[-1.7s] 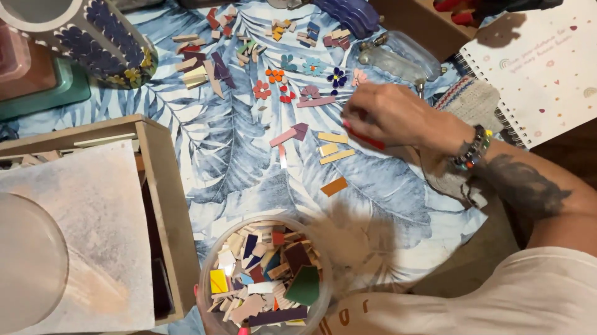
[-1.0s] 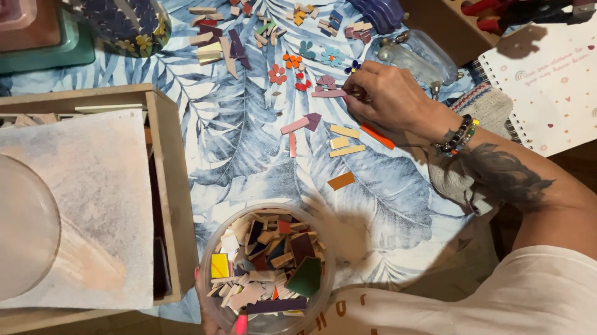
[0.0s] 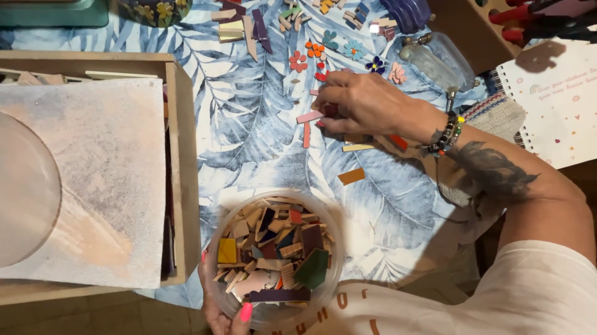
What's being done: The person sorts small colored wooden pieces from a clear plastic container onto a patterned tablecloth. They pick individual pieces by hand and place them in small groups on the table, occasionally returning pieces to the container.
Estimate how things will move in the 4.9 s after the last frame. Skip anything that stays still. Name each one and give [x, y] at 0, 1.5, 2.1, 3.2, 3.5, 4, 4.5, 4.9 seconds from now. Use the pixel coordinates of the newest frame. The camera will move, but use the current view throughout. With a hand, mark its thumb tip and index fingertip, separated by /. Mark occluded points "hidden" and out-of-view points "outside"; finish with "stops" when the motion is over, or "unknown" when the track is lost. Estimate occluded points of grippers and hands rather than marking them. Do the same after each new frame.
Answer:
clear round plastic container of pieces: [274, 256] [269, 255] [273, 255] [277, 301] [283, 306] [291, 305] [280, 305] [285, 313]
pink rectangular strip: [310, 116] [409, 86] [402, 89] hidden hidden hidden [289, 129] [289, 129]
left hand: [247, 298]/[204, 271] [243, 292]/[200, 248] [246, 301]/[205, 253] outside/[200, 285] outside/[206, 292] outside/[222, 298] outside/[224, 294] outside/[221, 303]
right hand: [322, 123]/[323, 103] [418, 91]/[423, 84] [414, 96]/[416, 89] [280, 211]/[266, 193] [284, 297]/[268, 286] [314, 285]/[302, 279] [286, 315]/[239, 324] [343, 327]/[286, 327]

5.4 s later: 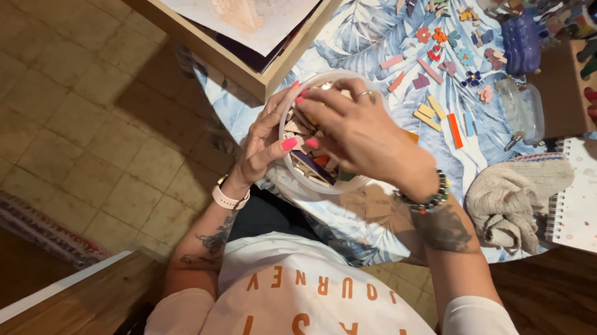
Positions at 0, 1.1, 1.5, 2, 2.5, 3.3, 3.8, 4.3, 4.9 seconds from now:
clear round plastic container of pieces: [333, 132] [328, 132] [327, 132] [328, 133] [334, 123] [330, 120] [328, 123] [325, 120] [319, 112]
small pink piece: hidden hidden hidden hidden [446, 76] [405, 61] stops
left hand: [292, 142]/[299, 90] [289, 143]/[297, 92] [292, 147]/[296, 88] [293, 148]/[295, 88] [291, 136]/[296, 81] [288, 137]/[290, 83] [287, 140]/[293, 86] [285, 142]/[293, 85] [285, 138]/[286, 81]
right hand: [320, 142]/[300, 105] [322, 117]/[330, 112] [320, 123]/[325, 116] [325, 126]/[326, 116] [453, 78]/[457, 79] [430, 62]/[430, 59] [390, 72]/[387, 62] [306, 134]/[293, 110] [337, 156]/[321, 139]

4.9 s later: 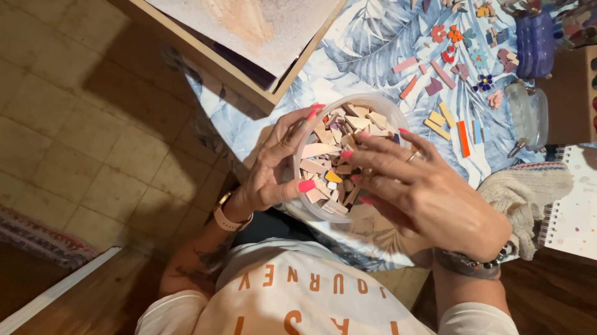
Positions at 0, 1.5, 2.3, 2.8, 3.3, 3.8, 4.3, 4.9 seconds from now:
right hand: [366, 199]/[349, 180] [349, 153]/[346, 135] [333, 132]/[344, 124] [364, 139]/[368, 137] [358, 132]/[374, 131] [361, 140]/[370, 136] [333, 133]/[332, 113] [334, 123]/[339, 116]

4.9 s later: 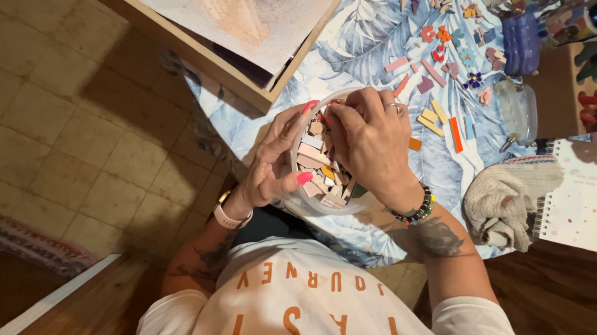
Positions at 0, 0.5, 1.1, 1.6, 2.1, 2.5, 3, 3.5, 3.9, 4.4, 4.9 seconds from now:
clear round plastic container of pieces: [345, 150] [345, 148] [345, 148] [345, 148] [345, 147] [344, 147] [342, 145] [337, 121] [339, 114] [344, 123] [350, 125]
left hand: [304, 177]/[308, 115] [303, 181]/[306, 110] [306, 180]/[308, 108] [304, 177]/[305, 108] [302, 174]/[306, 111] [304, 173]/[306, 111] [302, 173]/[308, 110] [309, 152]/[308, 90] [308, 161]/[304, 87] [311, 170]/[310, 96] [312, 171]/[315, 99]
right hand: [329, 113]/[334, 107] [338, 113]/[334, 112] [334, 132]/[332, 125] [338, 128]/[339, 121] [356, 159]/[339, 144] [355, 137]/[343, 122] [352, 142]/[330, 128] [366, 136]/[355, 117] [388, 130]/[391, 107] [329, 135]/[324, 113] [335, 123]/[329, 108]

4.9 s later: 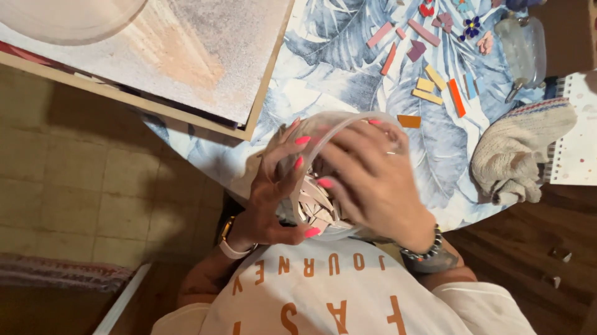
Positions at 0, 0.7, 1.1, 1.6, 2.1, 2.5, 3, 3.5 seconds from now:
clear round plastic container of pieces: [347, 175] [347, 164] [345, 165] [358, 184] [367, 187] [361, 187] stops
left hand: [316, 225]/[302, 164] [317, 215]/[297, 148] [318, 229]/[290, 149] [326, 226]/[317, 143] [327, 212]/[321, 149] [323, 216]/[323, 150] stops
right hand: [329, 173]/[319, 151] [339, 191]/[332, 184] [396, 171]/[420, 134] [413, 139]/[398, 118] [338, 195]/[330, 162] [348, 225]/[329, 207] [324, 223]/[318, 179] [350, 216]/[340, 201]

